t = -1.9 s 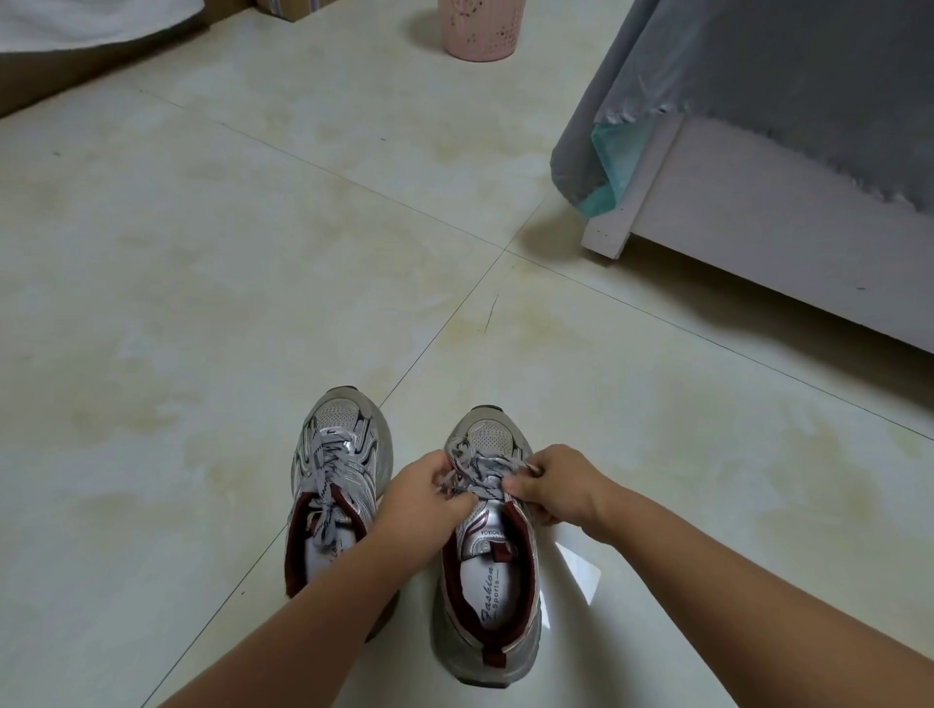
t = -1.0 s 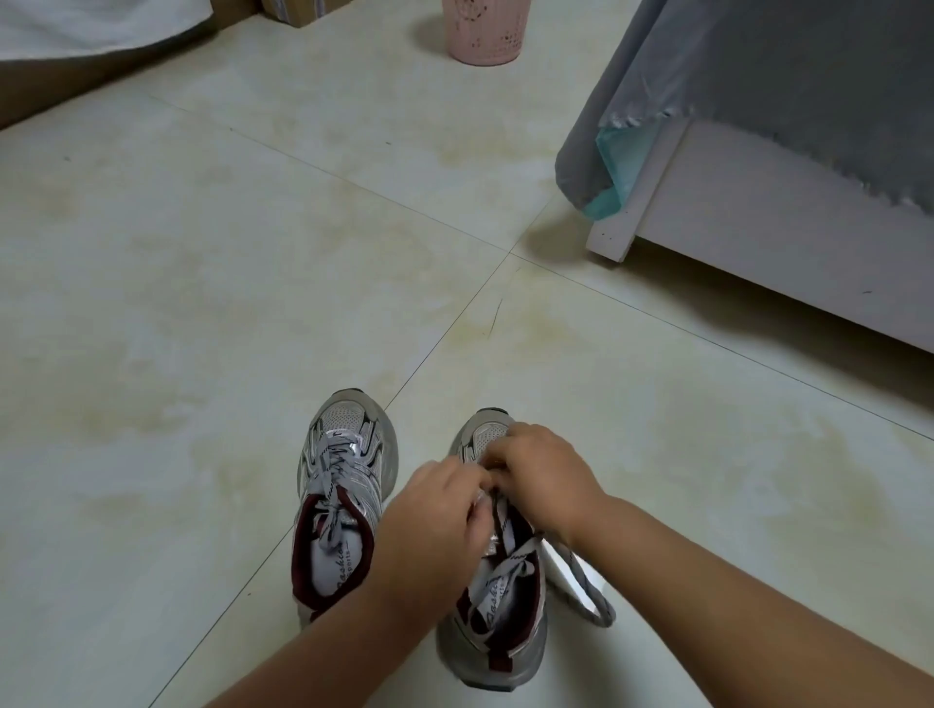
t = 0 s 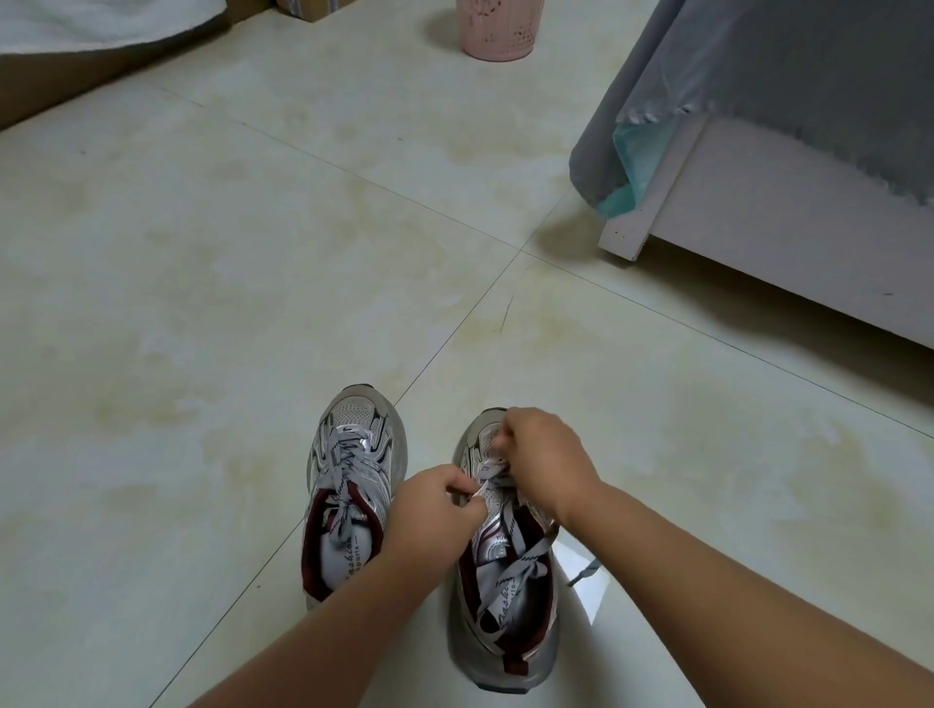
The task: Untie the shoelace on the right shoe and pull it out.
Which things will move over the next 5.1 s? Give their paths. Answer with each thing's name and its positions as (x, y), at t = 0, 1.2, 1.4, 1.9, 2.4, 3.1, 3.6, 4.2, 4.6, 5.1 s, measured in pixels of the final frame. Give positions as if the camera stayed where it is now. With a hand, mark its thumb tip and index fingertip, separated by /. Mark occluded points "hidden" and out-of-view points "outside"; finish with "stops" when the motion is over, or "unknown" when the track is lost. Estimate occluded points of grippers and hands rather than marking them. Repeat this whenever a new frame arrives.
gray shoelace: (511, 526) (514, 496) (519, 534) (513, 504) (515, 511) (508, 520) (507, 525) (515, 514) (522, 508) (524, 494)
left hand: (476, 491)/(482, 484) (487, 504)/(486, 501) (491, 503)/(484, 502) (491, 498)/(484, 496) (474, 429)/(489, 447) (490, 486)/(473, 473) (480, 496)/(477, 481) stops
right hand: (505, 440)/(506, 453) (557, 396)/(539, 396) (493, 462)/(462, 435) (523, 394)/(514, 410) (538, 397)/(533, 435) (528, 470)/(533, 481) (502, 481)/(541, 500) (537, 482)/(550, 496) (522, 494)/(536, 500) (525, 489)/(550, 495)

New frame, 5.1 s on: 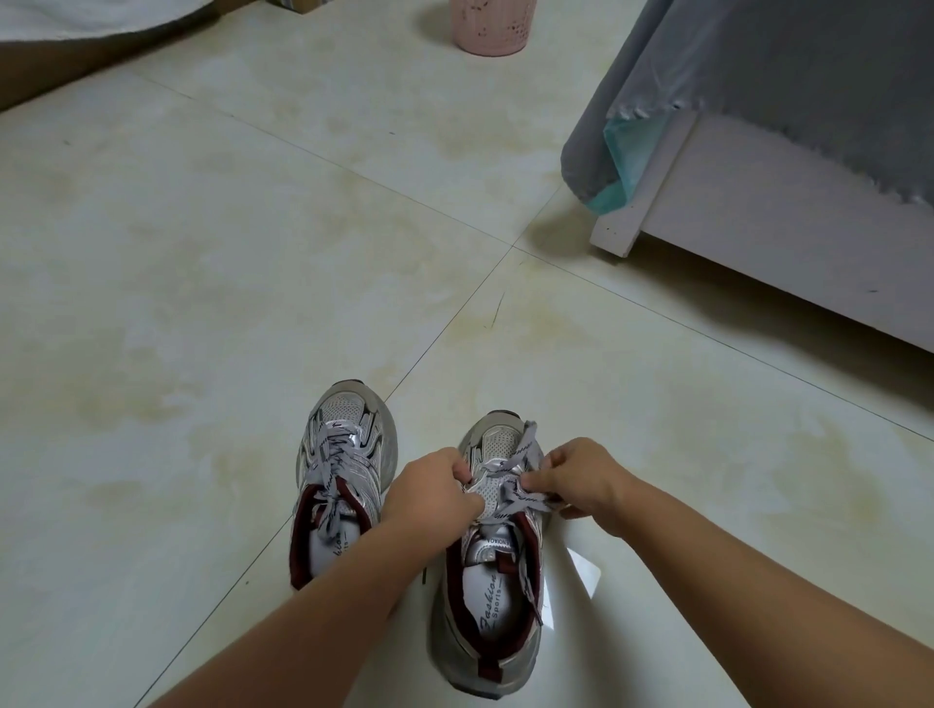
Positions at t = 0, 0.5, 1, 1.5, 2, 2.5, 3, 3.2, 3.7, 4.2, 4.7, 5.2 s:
silver sneaker with maroon lining: (489, 552) (489, 551) (489, 550) (490, 551) (491, 549) (490, 554) (490, 553) (489, 557) (487, 566) (487, 572) (492, 571) (497, 564)
gray shoelace: (514, 489) (515, 483) (525, 473) (536, 462) (498, 484) (500, 493) (510, 492) (507, 495) (489, 505) (491, 482) (498, 475) (513, 459)
left hand: (469, 490)/(470, 476) (466, 491)/(468, 477) (468, 489)/(467, 476) (468, 488)/(488, 445) (475, 466)/(475, 462) (475, 478)/(475, 471) (474, 478)/(481, 461) (478, 458)/(483, 463) (461, 454)/(472, 467) (471, 486)/(476, 479) (480, 494)/(477, 485) (460, 482)/(463, 485)
right hand: (515, 484)/(539, 490) (518, 488)/(545, 490) (547, 447)/(559, 468) (579, 434)/(574, 440) (505, 443)/(494, 432) (504, 465)/(499, 471) (511, 465)/(513, 468) (505, 467)/(505, 468) (493, 481)/(510, 488) (507, 463)/(523, 461) (511, 439)/(532, 450) (561, 416)/(556, 432)

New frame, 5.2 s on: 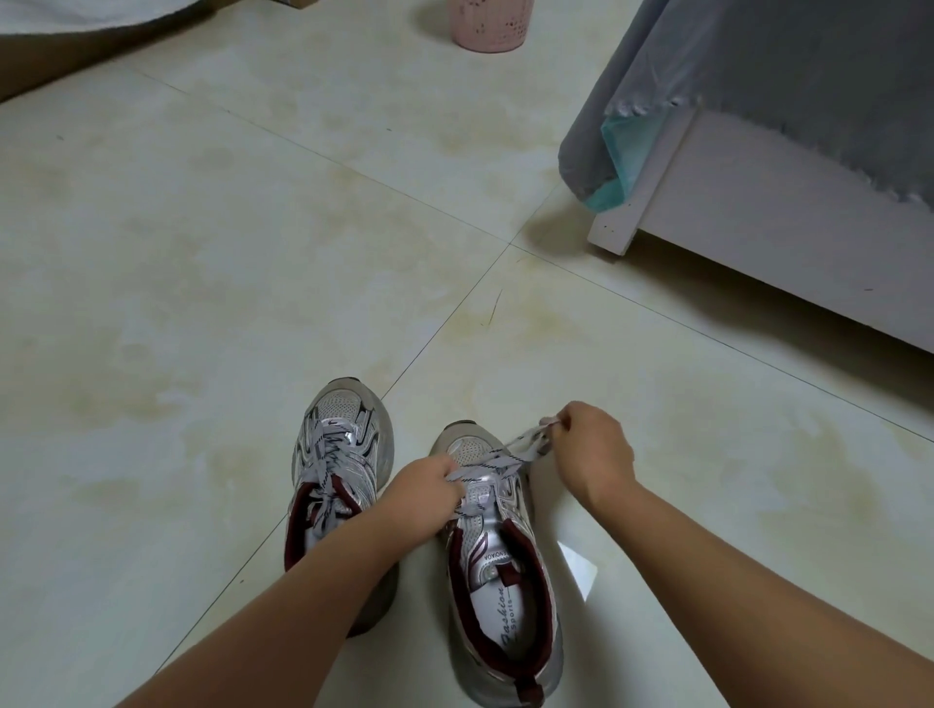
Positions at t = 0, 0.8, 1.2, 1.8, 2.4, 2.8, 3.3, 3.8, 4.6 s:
gray shoelace: (509, 457) (488, 459) (518, 452) (496, 462) (469, 471) (426, 380) (451, 426) (485, 382) (490, 420)
left hand: (456, 480)/(460, 483) (461, 476)/(456, 481) (460, 480)/(450, 485) (463, 475)/(461, 479) (441, 463)/(429, 476) (397, 306)/(412, 319) (458, 388)/(453, 397) (487, 504)/(453, 487) (462, 482)/(449, 484)
right hand: (558, 414)/(553, 430) (491, 469)/(522, 486) (570, 403)/(577, 414) (530, 429)/(532, 446) (471, 526)/(488, 448) (469, 516)/(498, 446) (459, 451)/(458, 476) (495, 355)/(470, 360) (481, 410)/(473, 426)

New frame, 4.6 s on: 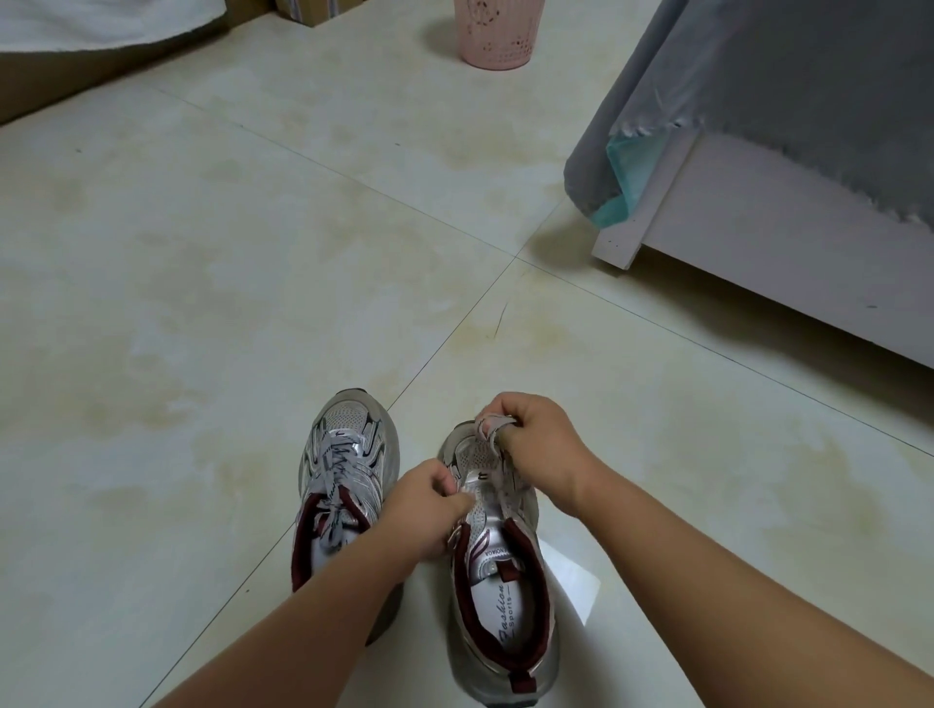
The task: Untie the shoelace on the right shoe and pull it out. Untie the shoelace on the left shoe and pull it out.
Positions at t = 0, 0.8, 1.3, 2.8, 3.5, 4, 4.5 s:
silver sneaker with maroon lining: (346, 512) (346, 512) (346, 512) (338, 657) (323, 668) (327, 660) (324, 660)
gray shoelace: (496, 434) (538, 443) (671, 480) (644, 490) stops
gray shoelace: (336, 486) (336, 486) (336, 486) (299, 641) (275, 647) (271, 642) (287, 627)
left hand: (468, 494)/(454, 496) (531, 411)/(547, 416) (511, 440)/(523, 432) (325, 625)/(321, 586) (313, 605)/(314, 616) (325, 619)/(336, 609) (312, 606)/(310, 632)
right hand: (487, 423)/(479, 439) (529, 412)/(514, 405) (681, 468)/(691, 458) (319, 641)/(339, 586) (323, 614)/(325, 640) (331, 558)/(332, 597) (361, 597)/(351, 584)

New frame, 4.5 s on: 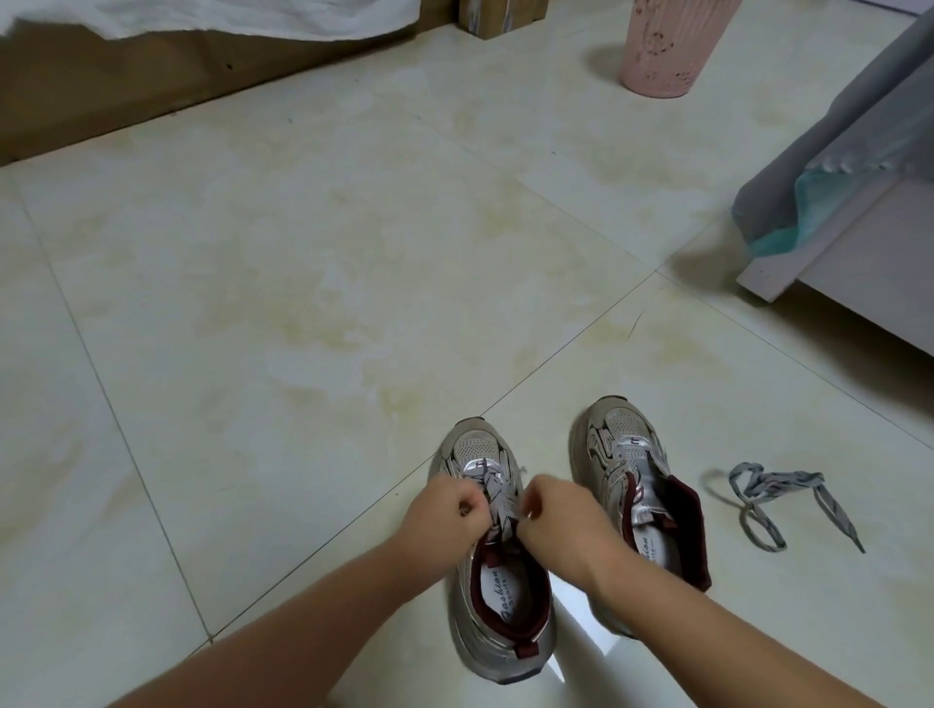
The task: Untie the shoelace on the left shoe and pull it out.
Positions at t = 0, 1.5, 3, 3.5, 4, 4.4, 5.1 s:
gray shoelace: (498, 502) (491, 491) (494, 493) (494, 491) (500, 480) (508, 475) (497, 477)
left hand: (479, 508)/(485, 523) (444, 467)/(453, 463) (471, 520)/(462, 495) (470, 518)/(462, 498) (469, 513)/(461, 503) (483, 524)/(476, 518) (481, 489)/(486, 506)
right hand: (523, 511)/(515, 499) (530, 495)/(534, 498) (501, 504)/(523, 527) (515, 490)/(527, 515) (524, 477)/(529, 496) (551, 452)/(551, 470) (514, 486)/(540, 479)

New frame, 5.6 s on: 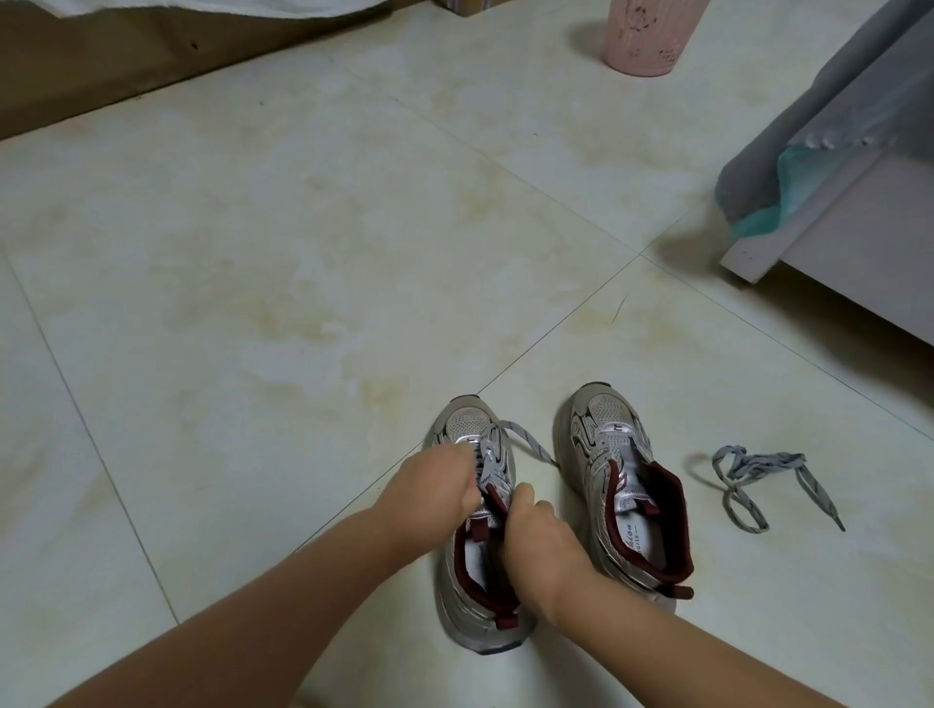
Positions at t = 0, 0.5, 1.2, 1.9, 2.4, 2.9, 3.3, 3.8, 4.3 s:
silver sneaker with maroon lining: (479, 524) (477, 520) (467, 520) (465, 513) (467, 514) (467, 514) (467, 517) (458, 520) (452, 523)
gray shoelace: (487, 454) (474, 464) (459, 456) (454, 461) (451, 451) (462, 459) (460, 456) (471, 463) (463, 467)
left hand: (468, 468)/(467, 475) (459, 476)/(461, 486) (442, 436)/(440, 451) (462, 485)/(453, 484) (426, 444)/(427, 463) (455, 475)/(453, 481) (447, 472)/(440, 482) (473, 484)/(457, 477) (447, 483)/(442, 480)
right hand: (526, 521)/(515, 503) (518, 517)/(513, 506) (498, 521)/(496, 504) (494, 520)/(498, 505) (488, 515)/(497, 505) (476, 472)/(478, 485) (474, 470)/(487, 480) (473, 478)/(491, 484) (466, 480)/(483, 492)

